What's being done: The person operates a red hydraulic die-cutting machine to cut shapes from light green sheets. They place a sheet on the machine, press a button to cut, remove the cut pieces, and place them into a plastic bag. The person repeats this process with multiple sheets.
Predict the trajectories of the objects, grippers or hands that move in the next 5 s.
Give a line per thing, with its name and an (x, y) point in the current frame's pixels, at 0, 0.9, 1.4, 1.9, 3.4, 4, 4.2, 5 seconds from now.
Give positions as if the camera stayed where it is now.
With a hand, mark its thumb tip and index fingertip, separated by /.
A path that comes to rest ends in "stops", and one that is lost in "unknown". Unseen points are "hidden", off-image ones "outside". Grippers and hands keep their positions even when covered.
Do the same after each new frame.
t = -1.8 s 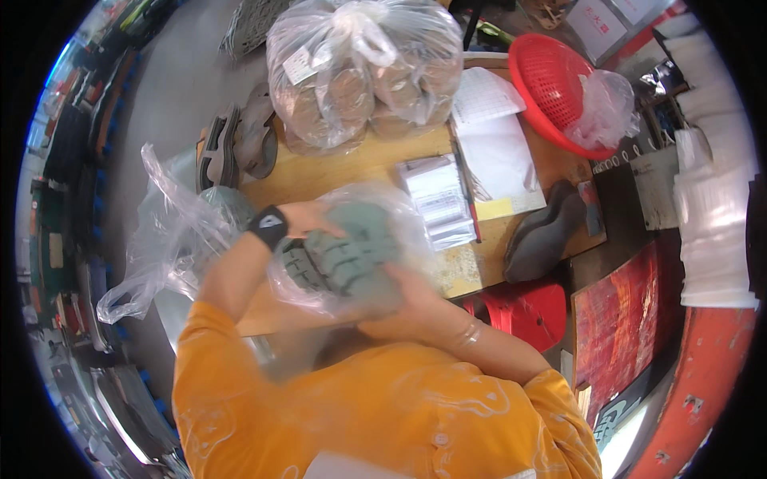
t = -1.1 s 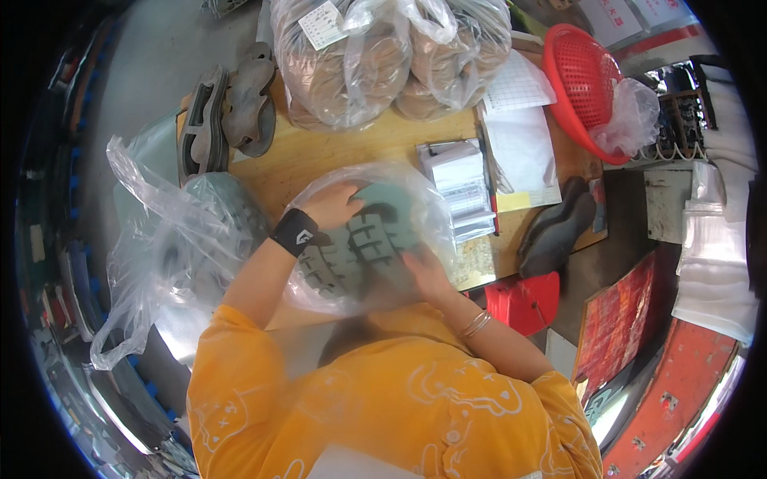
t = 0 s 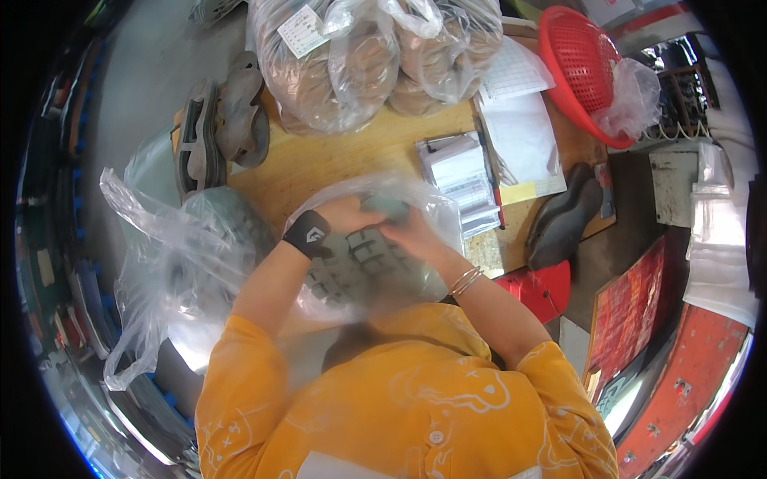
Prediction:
light green sheet: hidden hidden hidden (233, 424) (147, 229) (144, 255) (134, 274) (141, 247)
stack of green cut pieces: (374, 245) (355, 237) hidden hidden hidden hidden hidden hidden
left hand: (380, 213)/(368, 200) (356, 199)/(345, 189) (569, 322)/(579, 317) (474, 454)/(470, 454) (163, 249)/(150, 242) (157, 241)/(147, 238) (132, 232)/(142, 220) (155, 180)/(160, 181)
right hand: (381, 222)/(390, 203) (381, 266)/(398, 231) (494, 401)/(498, 395) (376, 440)/(376, 436) (180, 150)/(184, 130) (157, 213)/(166, 208) (152, 237)/(159, 233) (148, 203)/(154, 202)

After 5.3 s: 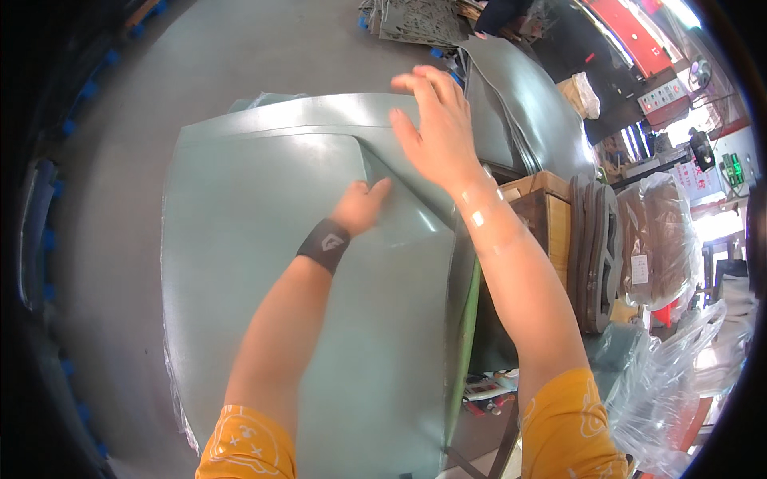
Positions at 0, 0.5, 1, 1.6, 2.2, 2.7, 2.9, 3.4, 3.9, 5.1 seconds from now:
light green sheet: (314, 305) (280, 263) (274, 256) (286, 261) (275, 265) (297, 277) (304, 271) (298, 271) (306, 275) (315, 342)
left hand: (388, 184)/(373, 201) (342, 274)/(332, 287) (339, 318)/(334, 342) (278, 269)/(268, 241) (234, 167)/(235, 154) (195, 175)/(209, 157) (190, 169)/(201, 143) (180, 181)/(183, 175) (180, 181)/(179, 182) (301, 378)/(293, 367)
right hand: (397, 112)/(408, 94) (375, 129)/(389, 123) (387, 129)/(395, 126) (289, 174)/(287, 150) (286, 185)/(279, 171) (273, 207)/(268, 193) (273, 207)/(268, 194) (273, 206)/(269, 192) (273, 201)/(270, 188) (293, 323)/(293, 318)

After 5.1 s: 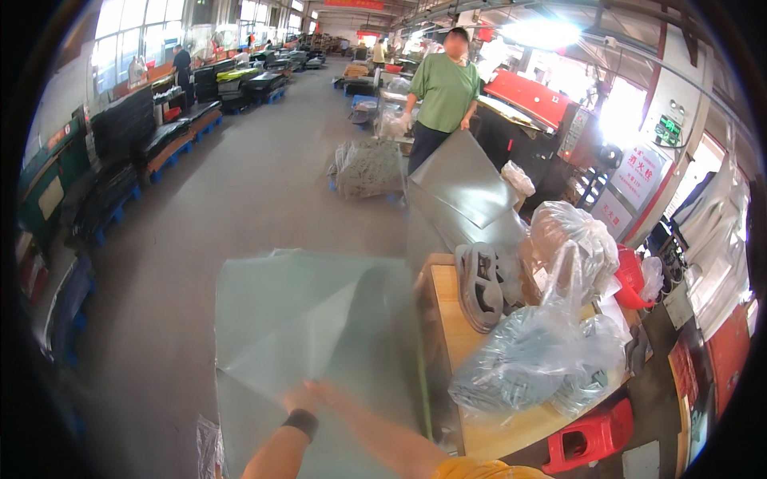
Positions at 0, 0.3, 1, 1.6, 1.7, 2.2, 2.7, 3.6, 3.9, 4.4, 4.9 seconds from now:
light green sheet: (314, 365) (313, 374) (345, 449) outside outside outside outside outside outside outside outside
left hand: (308, 399)/(304, 396) (325, 432)/(322, 419) outside outside outside outside outside outside outside outside unknown
right hand: (305, 379)/(306, 385) (315, 408)/(327, 409) (340, 468)/(343, 469) outside outside (421, 435)/(417, 441) outside outside outside outside unknown

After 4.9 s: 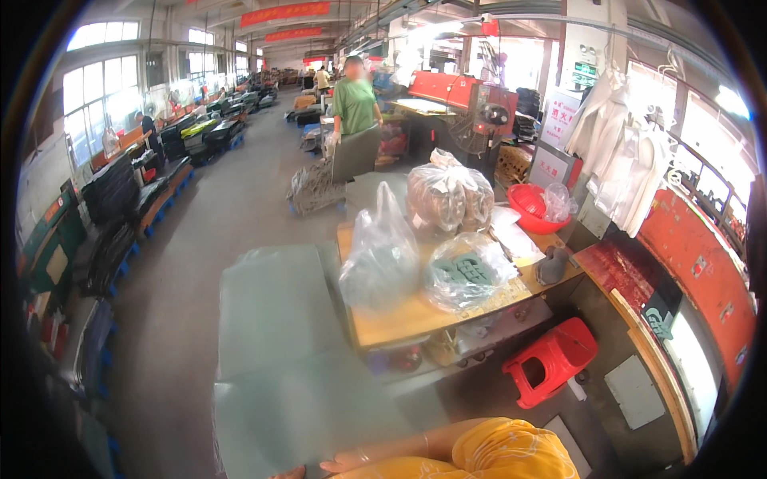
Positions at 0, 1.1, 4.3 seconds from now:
light green sheet: (306, 413) (343, 448) (404, 435)
left hand: outside/(307, 469) outside unknown
right hand: (311, 464)/(333, 466) outside outside/(487, 464)

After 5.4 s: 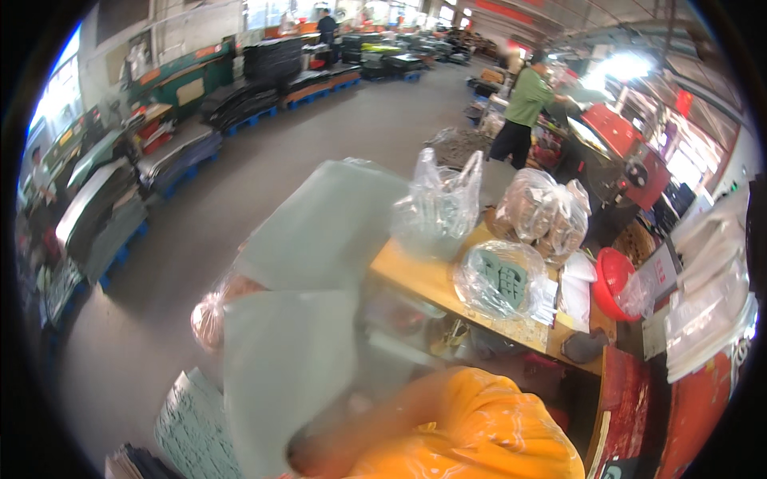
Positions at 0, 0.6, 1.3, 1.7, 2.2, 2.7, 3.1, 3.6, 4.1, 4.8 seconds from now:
light green sheet: (291, 371) outside outside hidden hidden hidden hidden (262, 474) (204, 443) hidden
left hand: outside outside outside outside (264, 476)/(258, 461) outside/(256, 466) outside unknown
right hand: outside/(307, 473) outside (248, 460)/(221, 463) (310, 470)/(308, 459) outside/(268, 473) outside outside/(270, 477) (246, 378)/(241, 394) (180, 385)/(165, 394) unknown

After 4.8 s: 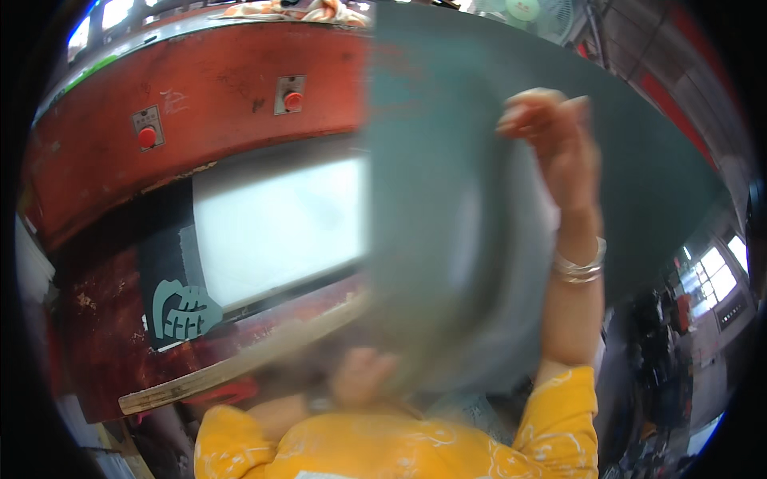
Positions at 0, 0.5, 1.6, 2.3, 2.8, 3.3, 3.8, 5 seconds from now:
light green sheet: (491, 204) (337, 251) (337, 207) (306, 215) (319, 208) (337, 176) stops
flat grey pad: hidden (448, 189) (448, 189) (448, 189) (448, 189) (425, 168) (412, 146) (328, 177)
green patterned cutting die: (185, 311) (185, 311) (185, 311) (167, 273) (180, 256) hidden hidden hidden
left hand: (389, 367)/(392, 359) (240, 373)/(238, 359) (339, 240)/(332, 207) (173, 285)/(158, 272) (277, 270)/(267, 240) (253, 225)/(231, 214) (256, 235)/(231, 222) (242, 249)/(236, 238)
right hand: (550, 118)/(529, 118) (452, 257)/(458, 250) (446, 253)/(444, 247) (371, 213)/(372, 193) (372, 226)/(369, 204) (419, 189)/(425, 165) (408, 166)/(409, 150) (318, 194)/(323, 167)

